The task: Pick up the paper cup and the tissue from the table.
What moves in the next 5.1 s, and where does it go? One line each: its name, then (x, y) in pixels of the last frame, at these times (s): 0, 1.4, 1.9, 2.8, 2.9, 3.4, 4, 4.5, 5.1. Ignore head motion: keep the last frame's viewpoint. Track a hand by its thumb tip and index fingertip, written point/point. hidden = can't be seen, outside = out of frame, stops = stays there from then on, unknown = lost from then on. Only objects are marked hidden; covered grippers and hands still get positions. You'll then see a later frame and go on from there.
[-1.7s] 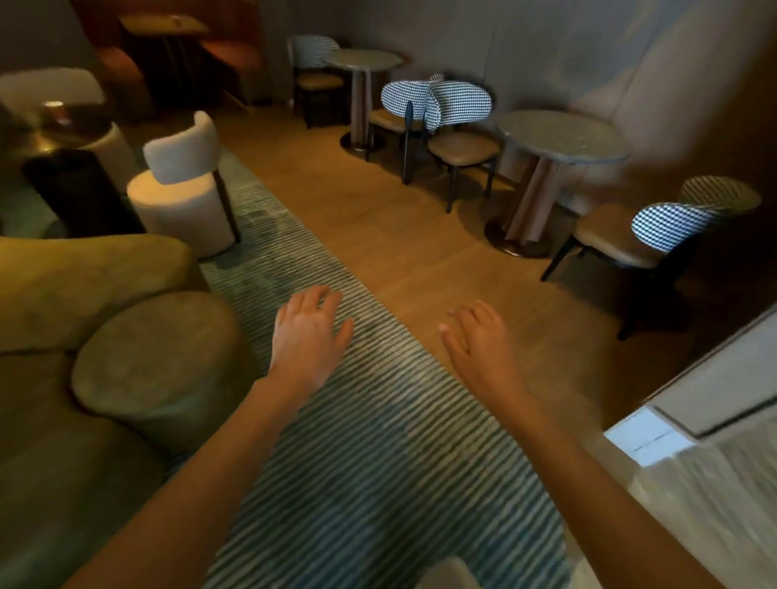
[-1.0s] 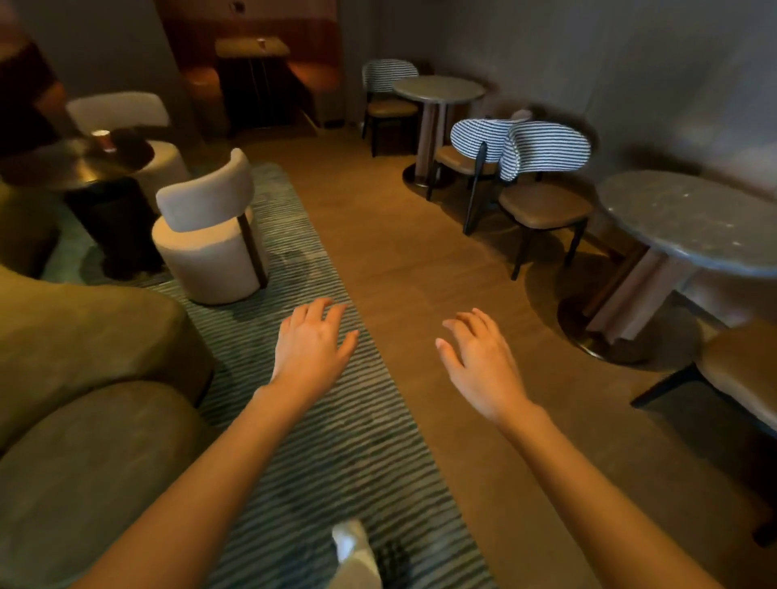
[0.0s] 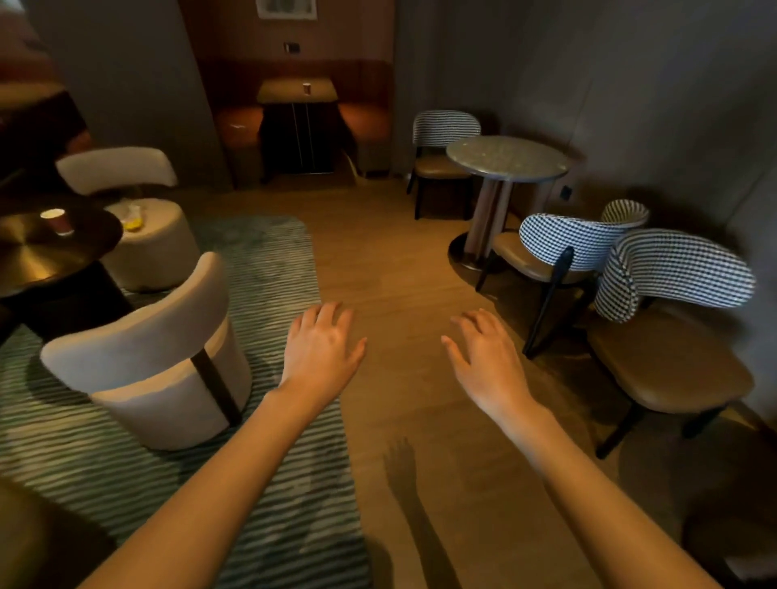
left hand: (363, 339)/(350, 308) (374, 135)/(367, 131) (352, 112)/(346, 109) (325, 92)/(319, 90) (319, 89)/(314, 87) (308, 81)/(304, 79) (304, 75)/(300, 74) (298, 77)/(294, 76) (296, 88)/(291, 88)
right hand: (446, 335)/(453, 314) (402, 128)/(403, 126) (375, 112)/(376, 109) (342, 91)/(342, 91) (337, 88)/(337, 87) (324, 80)/(324, 80) (317, 74)/(317, 74) (310, 75)/(311, 73) (304, 90)/(307, 89)

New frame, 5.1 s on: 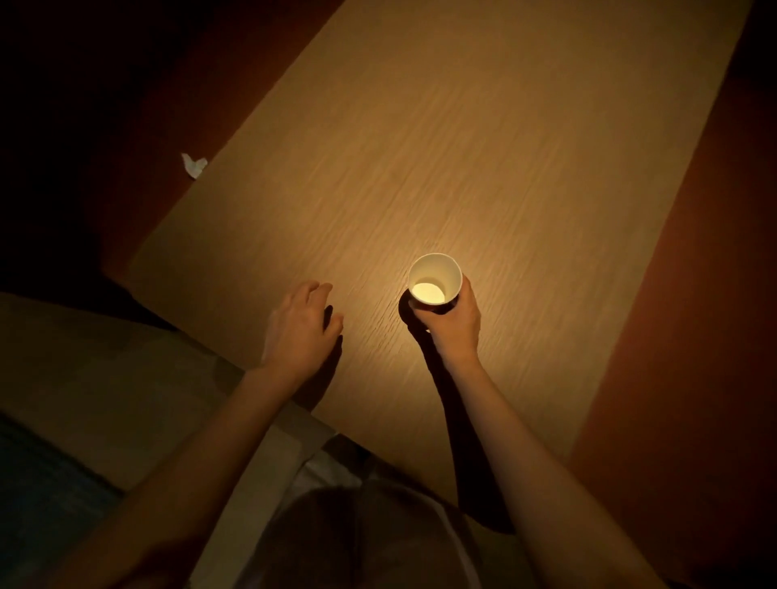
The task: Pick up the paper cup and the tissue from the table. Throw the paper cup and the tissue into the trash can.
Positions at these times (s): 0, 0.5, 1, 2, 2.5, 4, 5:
red paper cup: (435, 284) (278, 257) outside (136, 119) (220, 173) (14, 227) outside
crumpled white tissue: (194, 166) (194, 166) (194, 166) (194, 166) (209, 171) outside outside
left hand: (340, 309)/(327, 279) (236, 287)/(258, 284) outside/(24, 323) (120, 135)/(131, 142) (214, 183)/(210, 158) outside outside
right hand: (408, 304)/(445, 272) (258, 298)/(288, 234) outside (106, 133)/(146, 112) (199, 177)/(234, 172) outside/(38, 217) outside

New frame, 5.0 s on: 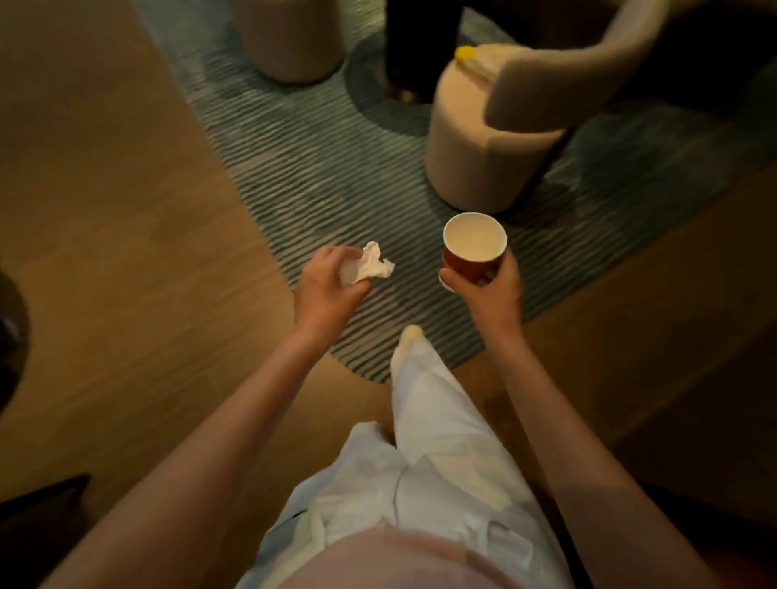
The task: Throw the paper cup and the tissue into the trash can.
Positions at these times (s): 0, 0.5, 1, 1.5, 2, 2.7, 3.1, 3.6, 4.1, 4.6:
red paper cup: (472, 248) (310, 38) outside outside outside outside outside outside outside outside
crumpled white tissue: (370, 264) (238, 86) outside outside outside outside outside outside outside outside
left hand: (368, 281)/(360, 257) (238, 99)/(227, 77) outside outside outside outside outside outside outside outside
right hand: (440, 274)/(481, 241) (298, 68)/(319, 34) outside outside outside outside outside outside outside outside

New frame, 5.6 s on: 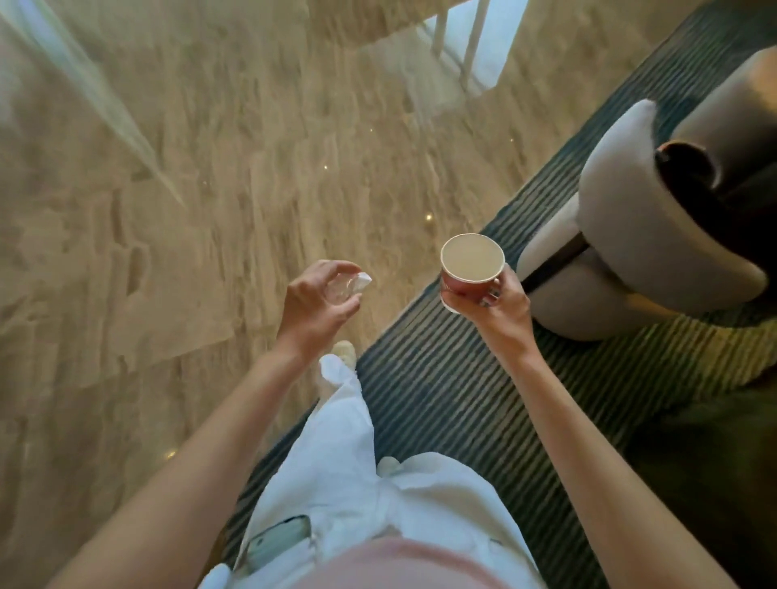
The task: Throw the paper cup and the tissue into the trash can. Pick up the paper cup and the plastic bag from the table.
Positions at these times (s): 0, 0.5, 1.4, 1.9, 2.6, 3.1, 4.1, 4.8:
red paper cup: (471, 268) (490, 87) outside outside (773, 86) (727, 127) hidden hidden
crumpled white tissue: (347, 285) (399, 79) outside outside (755, 82) (713, 141) hidden hidden
left hand: (360, 296)/(358, 271) (402, 89)/(408, 70) outside outside (751, 80)/(761, 86) (710, 137)/(723, 144) (757, 83)/(764, 94) outside
right hand: (444, 294)/(477, 259) (465, 101)/(497, 82) outside outside/(742, 4) (764, 74)/(771, 92) (723, 115)/(725, 135) (750, 84)/(752, 97) outside

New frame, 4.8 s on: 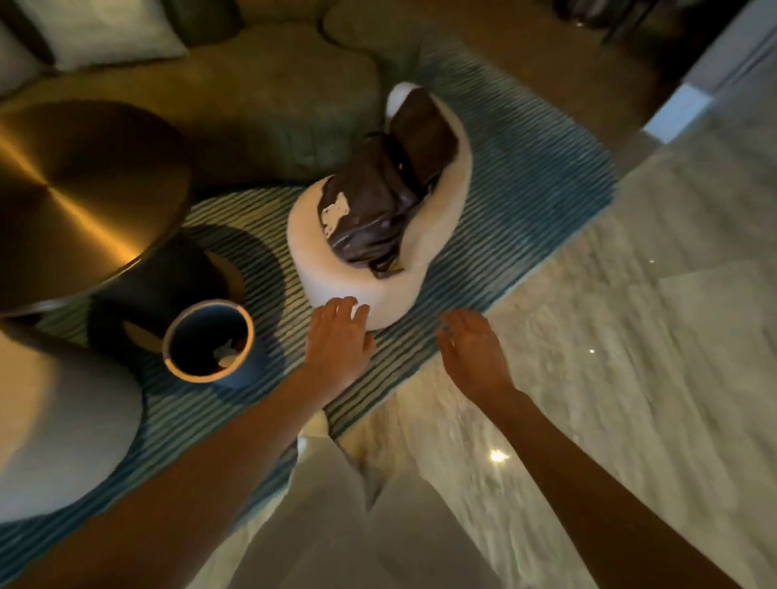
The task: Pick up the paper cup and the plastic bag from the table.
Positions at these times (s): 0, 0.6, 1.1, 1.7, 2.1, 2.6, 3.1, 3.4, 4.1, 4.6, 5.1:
left hand: (372, 331)/(366, 303) (606, 179)/(598, 152) (678, 92)/(672, 72) (651, 3)/outside outside outside outside outside outside outside outside
right hand: (445, 334)/(445, 320) (669, 193)/(669, 184) (739, 107)/(742, 103) (691, 6)/(690, 6) outside outside outside outside outside outside outside

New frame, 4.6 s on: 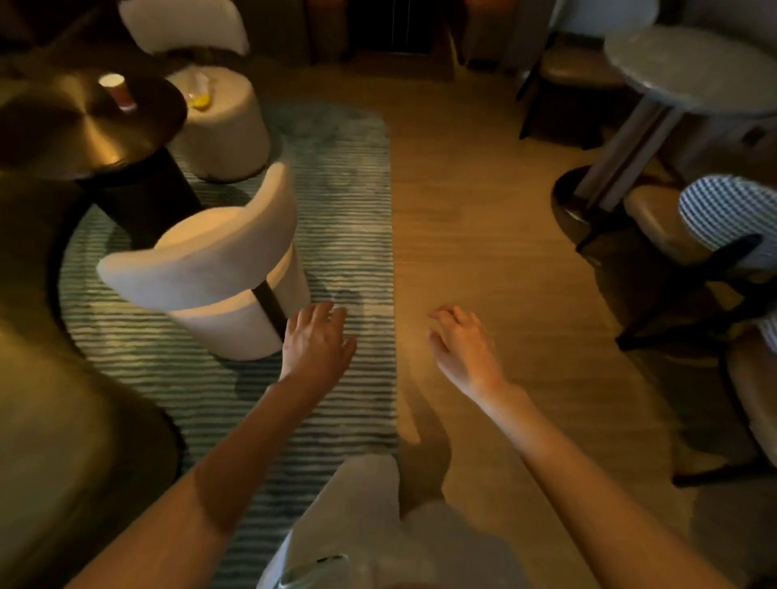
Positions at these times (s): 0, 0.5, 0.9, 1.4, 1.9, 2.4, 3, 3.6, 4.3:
red paper cup: (118, 92) (118, 92) (118, 92) (118, 92) (118, 92) (118, 92) (118, 92) (110, 89) (153, 18)
left hand: (353, 335)/(343, 312) (373, 177)/(363, 164) (362, 121)/(350, 114) (296, 55)/(283, 51) (231, 48)/(216, 48) (161, 68)/(147, 72) (118, 88)/(106, 94) (113, 100)/(92, 104) (136, 34)/(127, 35)
right hand: (432, 330)/(429, 313) (429, 177)/(426, 172) (404, 109)/(400, 110) (321, 36)/(318, 37) (249, 31)/(245, 34) (175, 47)/(167, 50) (135, 84)/(124, 81) (117, 91)/(107, 87) (153, 24)/(153, 14)

